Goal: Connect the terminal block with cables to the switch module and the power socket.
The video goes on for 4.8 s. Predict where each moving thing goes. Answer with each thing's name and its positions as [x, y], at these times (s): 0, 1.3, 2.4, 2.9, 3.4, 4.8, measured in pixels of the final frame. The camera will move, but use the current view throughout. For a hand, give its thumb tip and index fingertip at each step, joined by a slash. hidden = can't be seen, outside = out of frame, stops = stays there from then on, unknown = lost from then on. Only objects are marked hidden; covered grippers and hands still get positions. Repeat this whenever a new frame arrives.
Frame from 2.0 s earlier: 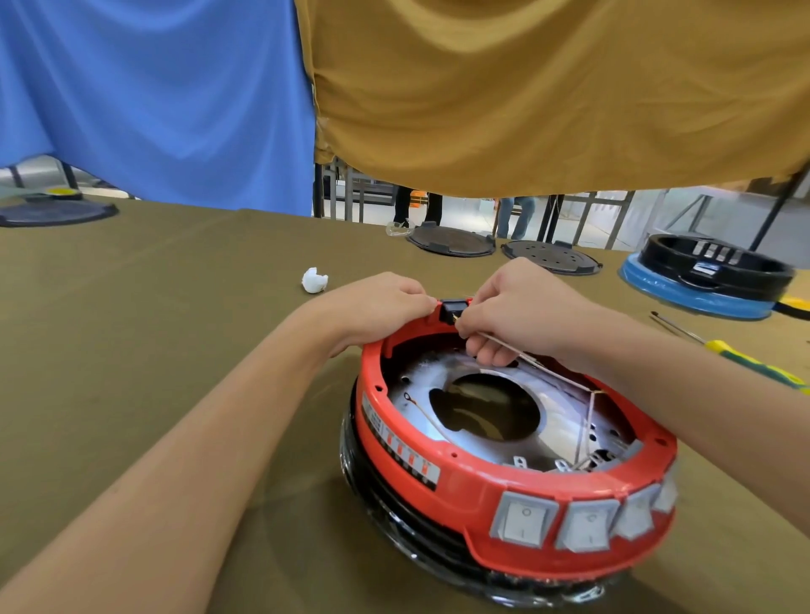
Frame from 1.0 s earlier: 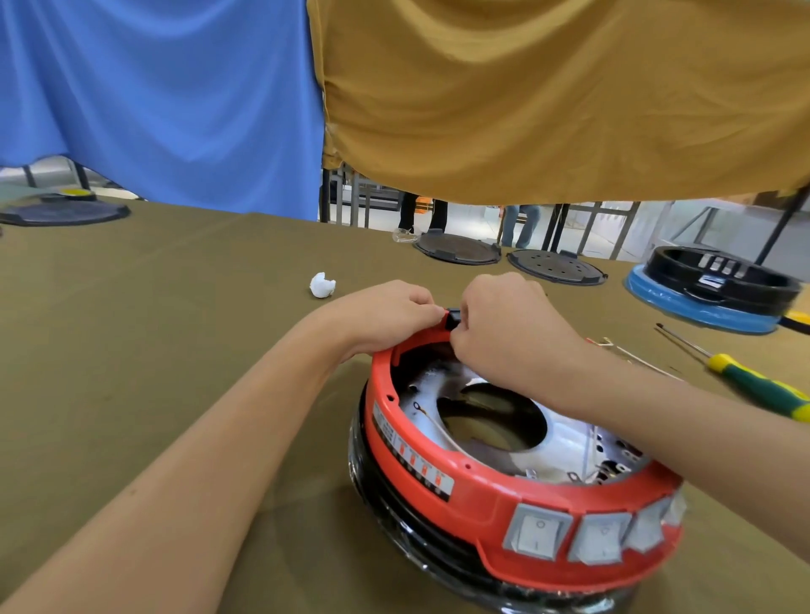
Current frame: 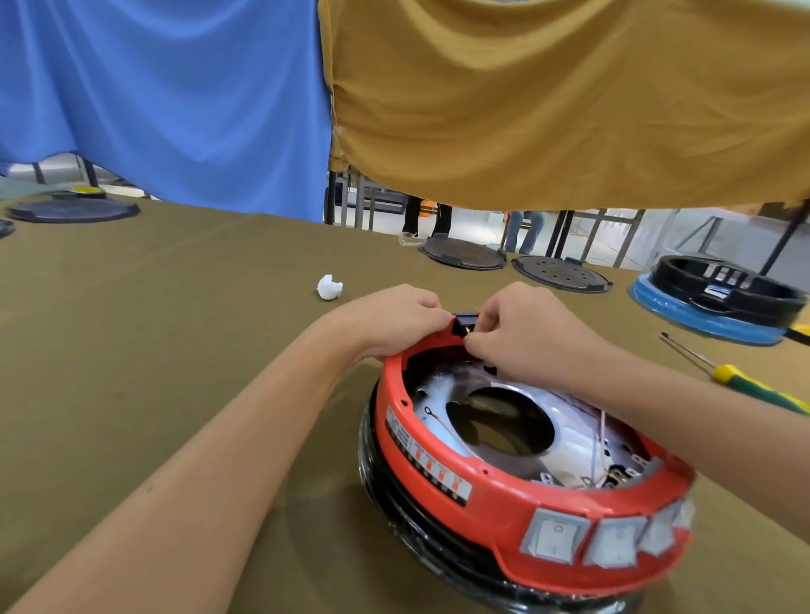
red and black round appliance housing: [525, 462] [522, 463] [497, 420] [480, 417] [432, 369] [446, 370]
left hand: [450, 312]/[433, 336] [449, 314]/[439, 336] [416, 325]/[429, 316] [403, 332]/[421, 322] [358, 303]/[373, 271] [376, 302]/[390, 283]
right hand: [471, 337]/[483, 356] [469, 324]/[485, 342] [566, 337]/[554, 330] [567, 319]/[550, 324] [625, 338]/[617, 340] [662, 353]/[641, 348]

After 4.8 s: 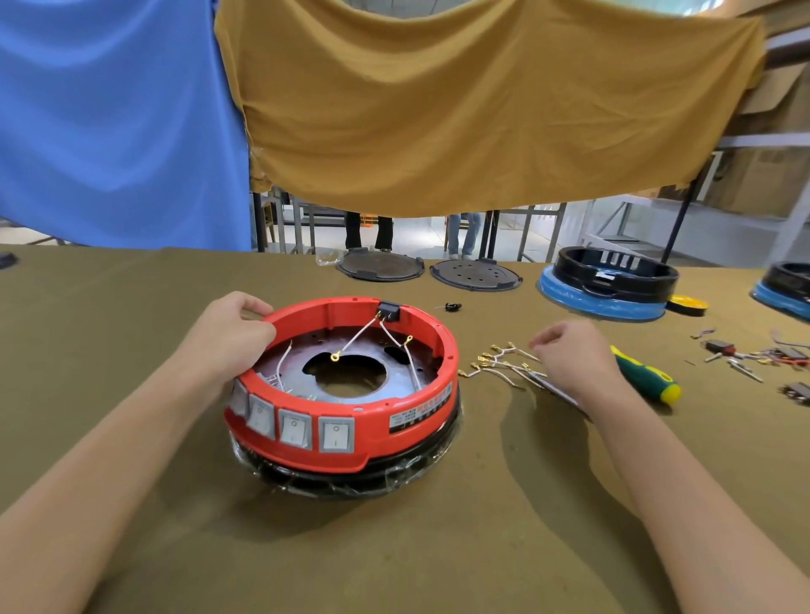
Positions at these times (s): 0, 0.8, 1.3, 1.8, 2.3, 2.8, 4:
red and black round appliance housing: [344, 392] [365, 399] [362, 455] [376, 452] [400, 484] [421, 488] [415, 484]
short white wire with brass terminals: hidden [516, 319] [476, 334] [479, 327] [421, 319] [366, 378] [392, 354]
left hand: [261, 335]/[276, 314] [269, 345]/[299, 314] [293, 353]/[327, 332] [306, 350]/[318, 350] [334, 364]/[330, 354] [341, 361]/[352, 343] [354, 329]/[365, 326]
right hand: [547, 344]/[530, 342] [508, 298]/[500, 302] [474, 305]/[459, 305] [467, 298]/[458, 302] [404, 294]/[395, 300] [327, 363]/[336, 378] [366, 335]/[362, 353]

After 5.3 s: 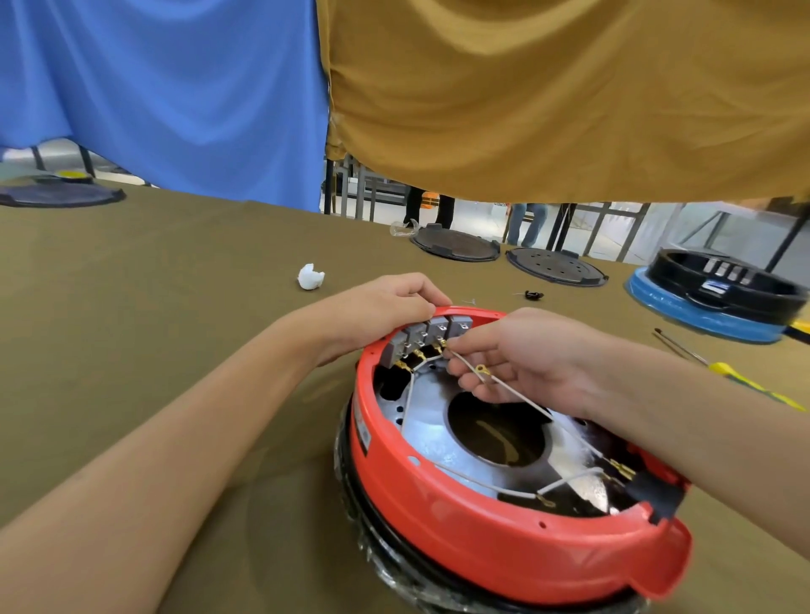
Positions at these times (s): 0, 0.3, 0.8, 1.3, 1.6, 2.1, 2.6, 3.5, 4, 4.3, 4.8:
red and black round appliance housing: [509, 462] [510, 464] [509, 463] [511, 463] [510, 464] [507, 462] [470, 439] [446, 419] [449, 422] [454, 423] [470, 441]
left hand: [431, 308]/[450, 314] [431, 309]/[448, 313] [433, 306]/[450, 310] [431, 312]/[449, 316] [432, 310]/[449, 314] [427, 311]/[446, 316] [405, 303]/[426, 296] [391, 305]/[415, 298] [393, 306]/[416, 300] [396, 306]/[419, 301] [405, 316]/[428, 307]
right hand: [442, 351]/[441, 363] [440, 348]/[441, 361] [433, 342]/[435, 357] [443, 337]/[454, 357] [443, 339]/[451, 352] [442, 332]/[454, 356] [594, 298]/[583, 308] [592, 337]/[595, 344] [596, 368]/[608, 371] [614, 353]/[621, 374] [588, 288]/[570, 289]

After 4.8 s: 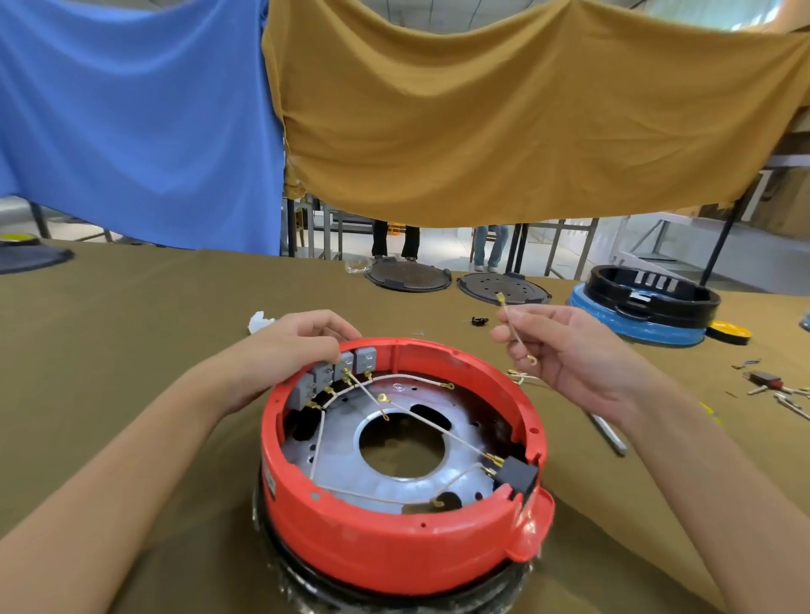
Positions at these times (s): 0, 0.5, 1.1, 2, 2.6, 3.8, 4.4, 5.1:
red and black round appliance housing: [402, 475] [422, 501] [422, 501] [420, 485] [393, 406] [393, 429] [406, 451] [408, 450]
short white wire with brass terminals: [516, 333] [404, 356] [418, 349] [424, 340] [459, 313] [466, 349] [435, 342] [410, 355]
left hand: [341, 359]/[363, 349] [386, 333]/[391, 317] [391, 328]/[395, 311] [368, 348]/[382, 344] [299, 320]/[270, 342] [309, 348]/[329, 332] [341, 345]/[356, 330] [336, 350]/[367, 331]
right hand: [502, 319]/[487, 321] [389, 341]/[377, 353] [395, 334]/[389, 343] [415, 335]/[411, 338] [452, 304]/[447, 309] [439, 329]/[439, 340] [408, 334]/[410, 345] [396, 339]/[393, 351]

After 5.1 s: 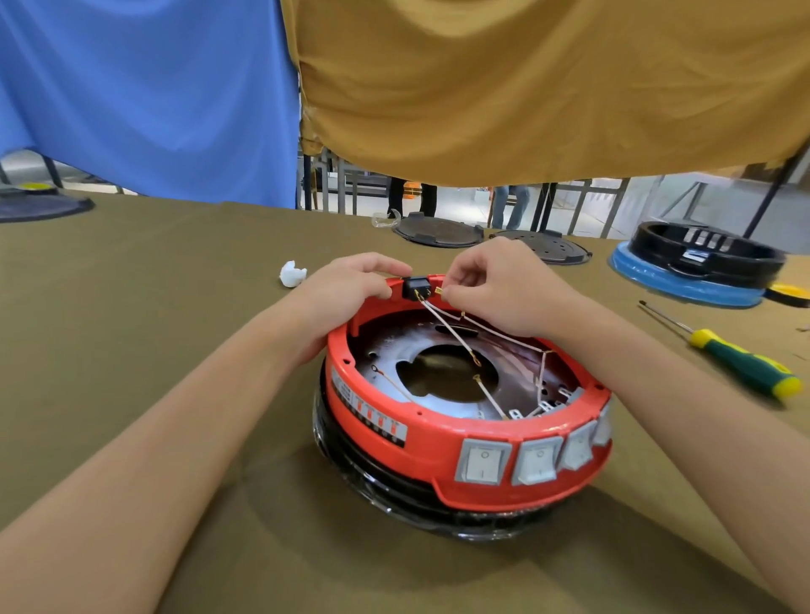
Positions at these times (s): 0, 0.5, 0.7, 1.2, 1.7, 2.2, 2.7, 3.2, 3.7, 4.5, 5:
short white wire with brass terminals: [462, 304] [458, 306] [459, 309] [455, 312] [454, 314] [452, 317] [445, 314] [446, 312] stops
right hand: [447, 287]/[444, 299] [441, 288]/[438, 299] [444, 289]/[443, 304] [443, 289]/[443, 306] [441, 291]/[440, 311] [433, 291]/[436, 307] [441, 265]/[445, 289] [432, 293]/[441, 312] [429, 276]/[438, 300] [413, 275]/[424, 290] [416, 276]/[433, 297]

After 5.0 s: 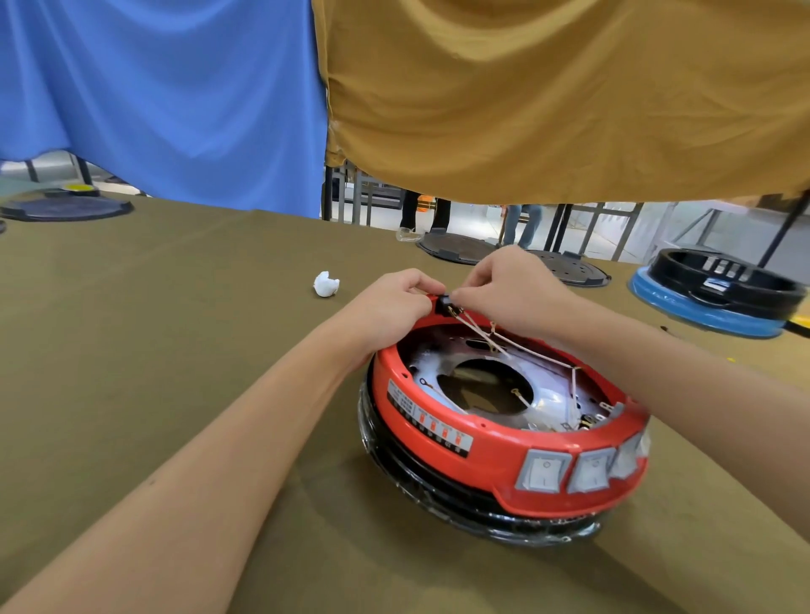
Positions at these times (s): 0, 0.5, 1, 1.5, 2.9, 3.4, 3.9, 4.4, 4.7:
red and black round appliance housing: [504, 415] [504, 417] [502, 416] [502, 416] [498, 415] [459, 397] [449, 397] stops
short white wire with brass terminals: [477, 325] [480, 327] [477, 325] [482, 322] [477, 327] [454, 318] stops
left hand: [420, 303]/[446, 292] [420, 304]/[448, 292] [420, 305]/[447, 292] [420, 305]/[449, 293] [416, 309]/[448, 294] [398, 303]/[417, 288] [387, 308]/[423, 293] stops
right hand: [453, 294]/[468, 315] [467, 309]/[476, 319] [466, 304]/[478, 324] [469, 314]/[470, 319] [463, 287]/[473, 309] [631, 317]/[621, 322] [568, 364]/[588, 380] [616, 342]/[610, 343] [608, 352]/[609, 345]

